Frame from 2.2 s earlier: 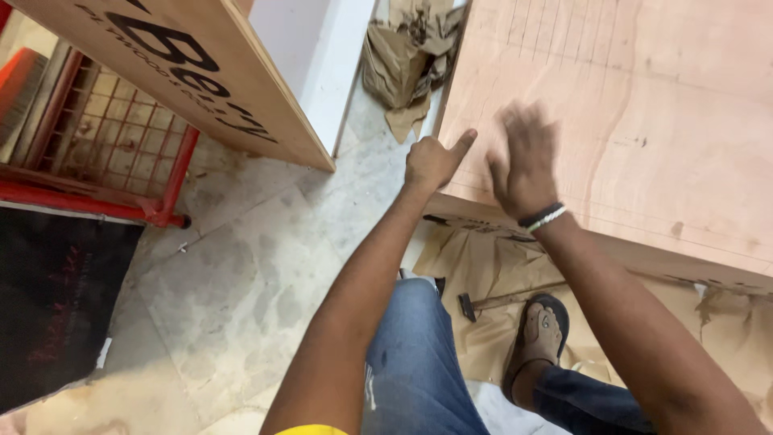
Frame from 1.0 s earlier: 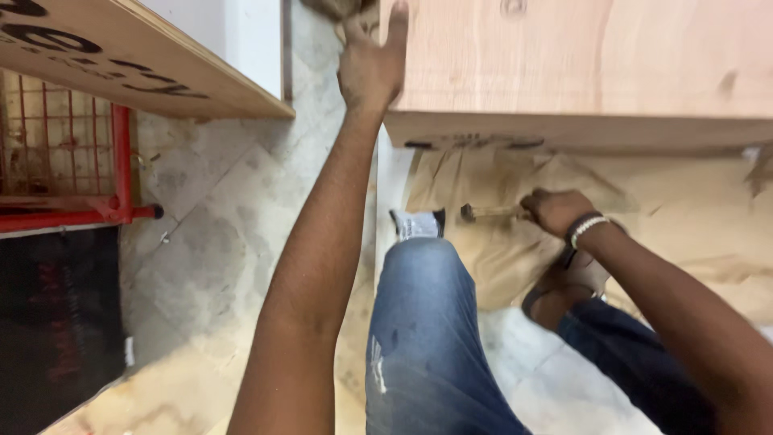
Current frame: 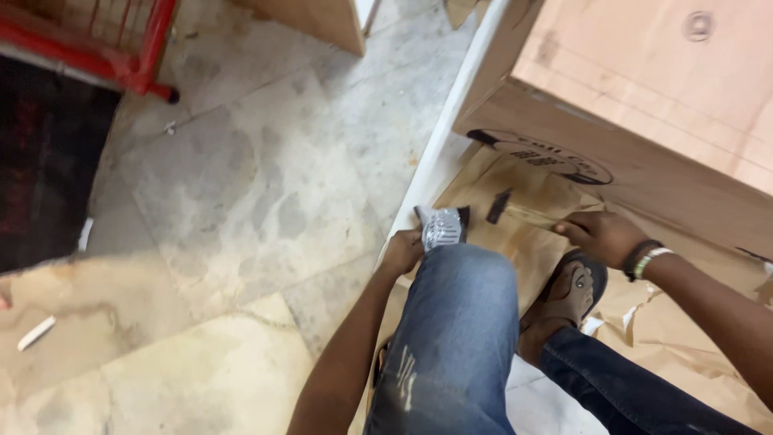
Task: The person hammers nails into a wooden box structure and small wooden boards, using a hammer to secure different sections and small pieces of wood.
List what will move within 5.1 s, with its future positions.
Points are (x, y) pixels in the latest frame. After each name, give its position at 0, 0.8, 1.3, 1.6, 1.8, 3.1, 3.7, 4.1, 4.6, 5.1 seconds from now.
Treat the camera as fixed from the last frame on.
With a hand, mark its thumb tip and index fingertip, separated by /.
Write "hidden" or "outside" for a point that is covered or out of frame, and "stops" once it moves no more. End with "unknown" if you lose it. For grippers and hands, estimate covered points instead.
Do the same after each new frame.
wooden-handled hammer: (550, 224) (565, 226) (562, 227) (560, 222) (556, 223) (573, 213) (584, 224) (586, 220) (707, 267) outside
plastic nail packet: (442, 227) (467, 223) (473, 224) (467, 222) stops
long dark nail: hidden hidden hidden hidden hidden (736, 25) (720, 23) stops
small steel nail: hidden hidden hidden hidden hidden hidden hidden outside (631, 34) (657, 10)
left hand: (419, 233)/(423, 239) (452, 228)/(450, 224) (459, 226)/(455, 222) (453, 224)/(452, 221) (453, 223)/(452, 220) outside outside outside/(652, 11) (635, 18)/(608, 46) (649, 13)/(652, 8)
right hand: (559, 229)/(564, 232) (560, 227)/(561, 238) (560, 228)/(562, 239) (556, 220)/(558, 232) (554, 223)/(557, 235) (558, 211)/(560, 213) (573, 223)/(574, 228) (576, 221)/(578, 229) (682, 283)/(683, 296) outside/(753, 322)

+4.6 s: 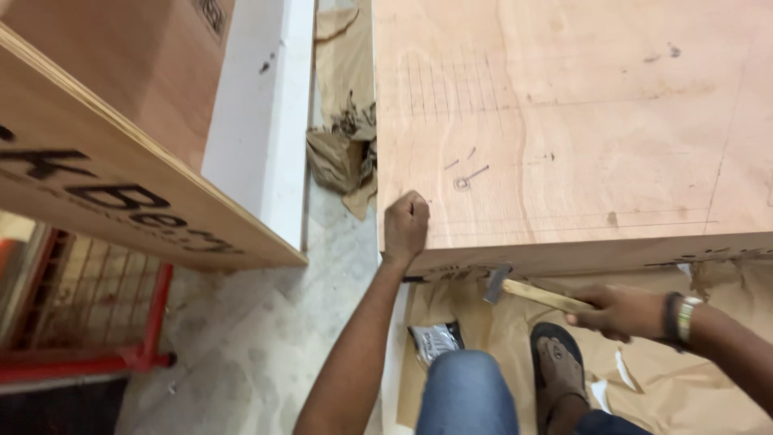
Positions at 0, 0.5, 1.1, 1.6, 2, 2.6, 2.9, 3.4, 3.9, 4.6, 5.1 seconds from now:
wooden-handled hammer: (558, 301) (640, 290) (612, 335) (596, 333) (420, 196) (435, 200) (432, 200) (452, 212) (476, 260) (427, 217) (431, 202)
small steel nail: (426, 202) (426, 191) (367, 222) (368, 193) (361, 188) (371, 200) (376, 209) stops
left hand: (421, 197)/(422, 210) (423, 194)/(425, 189) (363, 228)/(363, 223) (374, 193)/(373, 194) (371, 191)/(366, 193) (366, 200)/(364, 201) (375, 211)/(374, 207) (380, 218)/(380, 214) (380, 213)/(378, 208) (379, 215)/(377, 210) (378, 214)/(369, 208)
right hand: (565, 318)/(581, 326) (641, 324)/(632, 320) (632, 382)/(611, 366) (589, 356)/(585, 341) (424, 222)/(422, 211) (430, 219)/(428, 212) (430, 218)/(427, 211) (444, 229)/(442, 221) (478, 284)/(472, 262) (439, 250)/(435, 206) (425, 216)/(424, 214)

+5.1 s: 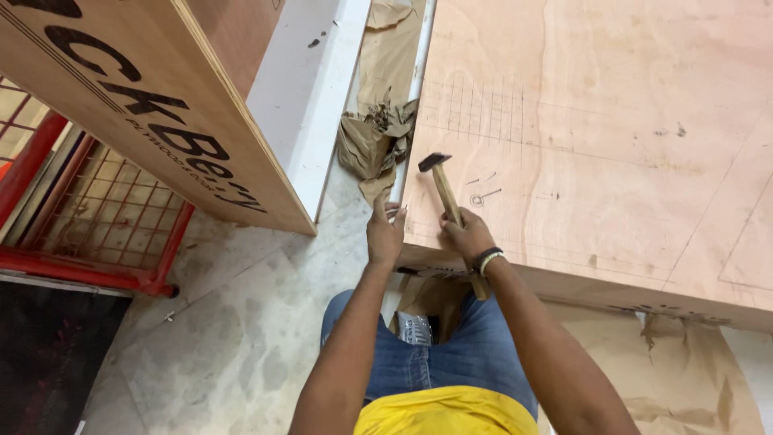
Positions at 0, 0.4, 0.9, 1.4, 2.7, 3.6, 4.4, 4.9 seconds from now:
wooden-handled hammer: (452, 211) (455, 214) (461, 214) (425, 174) (436, 201) (426, 209) (423, 216) (425, 217)
left hand: (402, 210)/(396, 203) (403, 220)/(399, 212) (408, 230)/(393, 215) (409, 234)/(389, 223) (411, 236)/(395, 222) (409, 235)/(395, 224) (411, 242)/(393, 225) (411, 247)/(394, 224)
right hand: (443, 222)/(442, 220) (448, 227)/(446, 222) (455, 231)/(452, 225) (437, 194)/(427, 166) (431, 218)/(435, 215) (418, 241)/(434, 225) stops

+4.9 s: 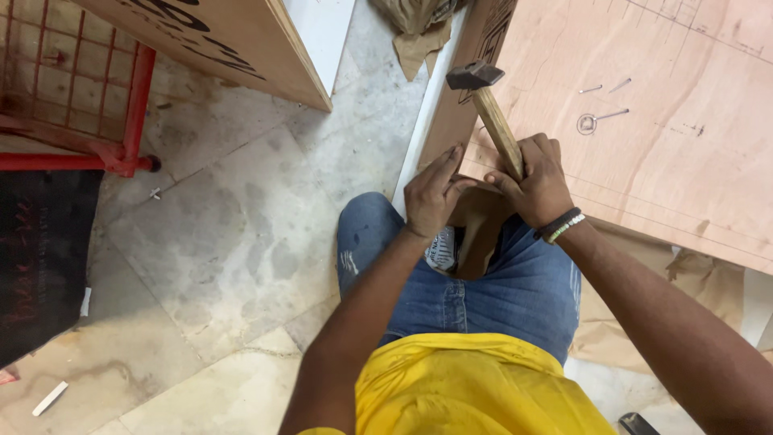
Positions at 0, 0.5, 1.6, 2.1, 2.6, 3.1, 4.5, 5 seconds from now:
wooden-handled hammer: (504, 141) (503, 139) (530, 202) (553, 187) (621, 184) (543, 179) (556, 193) (533, 202)
left hand: (475, 182)/(458, 147) (483, 182)/(456, 154) (481, 166)/(448, 116) (479, 164)/(444, 113) (480, 166)/(442, 119) (477, 160)/(442, 118) (486, 183)/(457, 152) (506, 193)/(468, 125)
right hand: (488, 179)/(509, 163) (490, 175)/(510, 162) (538, 219)/(550, 203) (555, 217)/(555, 200) (561, 215)/(563, 198) (529, 217)/(536, 212) (542, 221)/(536, 201) (526, 227)/(520, 208)

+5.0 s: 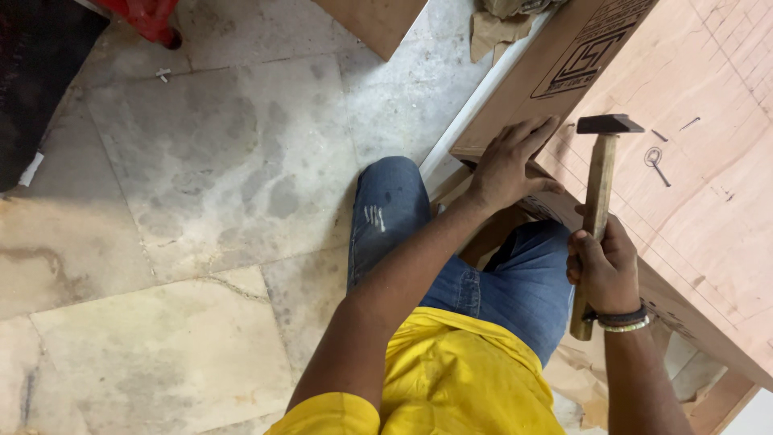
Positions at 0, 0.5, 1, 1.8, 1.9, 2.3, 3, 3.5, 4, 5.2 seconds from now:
wooden-handled hammer: (597, 208) (762, 31) (635, 254) outside (718, 264) (621, 252) (606, 229) (626, 214) (636, 200) (604, 245)
left hand: (564, 194)/(555, 117) (558, 192)/(550, 123) (550, 190)/(540, 123) (549, 185)/(540, 119) (546, 184)/(536, 118) (548, 186)/(536, 119) (557, 193)/(551, 113) (560, 195)/(556, 109) (558, 195)/(548, 115) (538, 172)/(531, 141)
right hand: (582, 229)/(579, 211) (741, 75)/outside (621, 272)/(647, 244) (758, 272)/outside (691, 274)/(727, 256) (600, 270)/(624, 243) (592, 245)/(600, 216) (613, 229)/(627, 212) (598, 227)/(597, 219) (590, 257)/(581, 248)

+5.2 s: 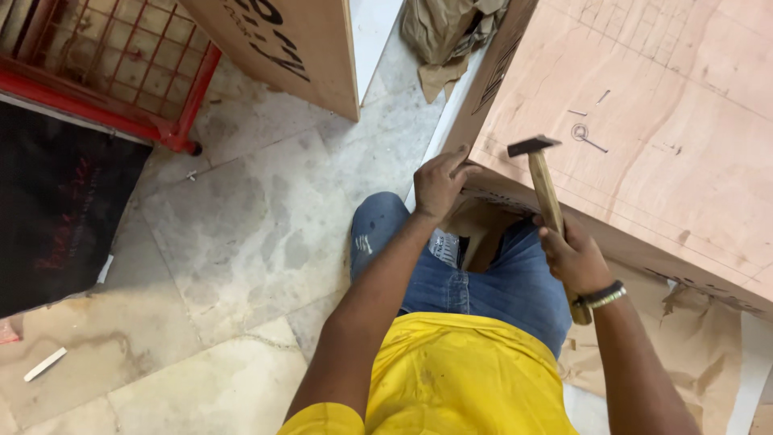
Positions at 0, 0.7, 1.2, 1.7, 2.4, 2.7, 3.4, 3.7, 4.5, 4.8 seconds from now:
wooden-handled hammer: (552, 215) outside (635, 384) (601, 317) (580, 289) (576, 243) (564, 237) (601, 262) outside (729, 197)
small steel nail: (577, 112) (577, 112) (571, 102) (494, 162) (508, 170) stops
left hand: (480, 171)/(466, 147) (520, 178)/(512, 158) (573, 119)/(571, 114) (492, 165)/(496, 159) (507, 171)/(506, 170) (508, 173)/(507, 169) (503, 174)/(504, 167) (499, 185)/(501, 164) stops
right hand: (542, 228)/(536, 224) outside (617, 389)/(602, 380) (589, 326)/(576, 319) (570, 311)/(561, 291) (570, 272)/(572, 253) (560, 259)/(562, 248) (589, 281)/(581, 259) outside/(769, 183) (752, 218)/(722, 209)

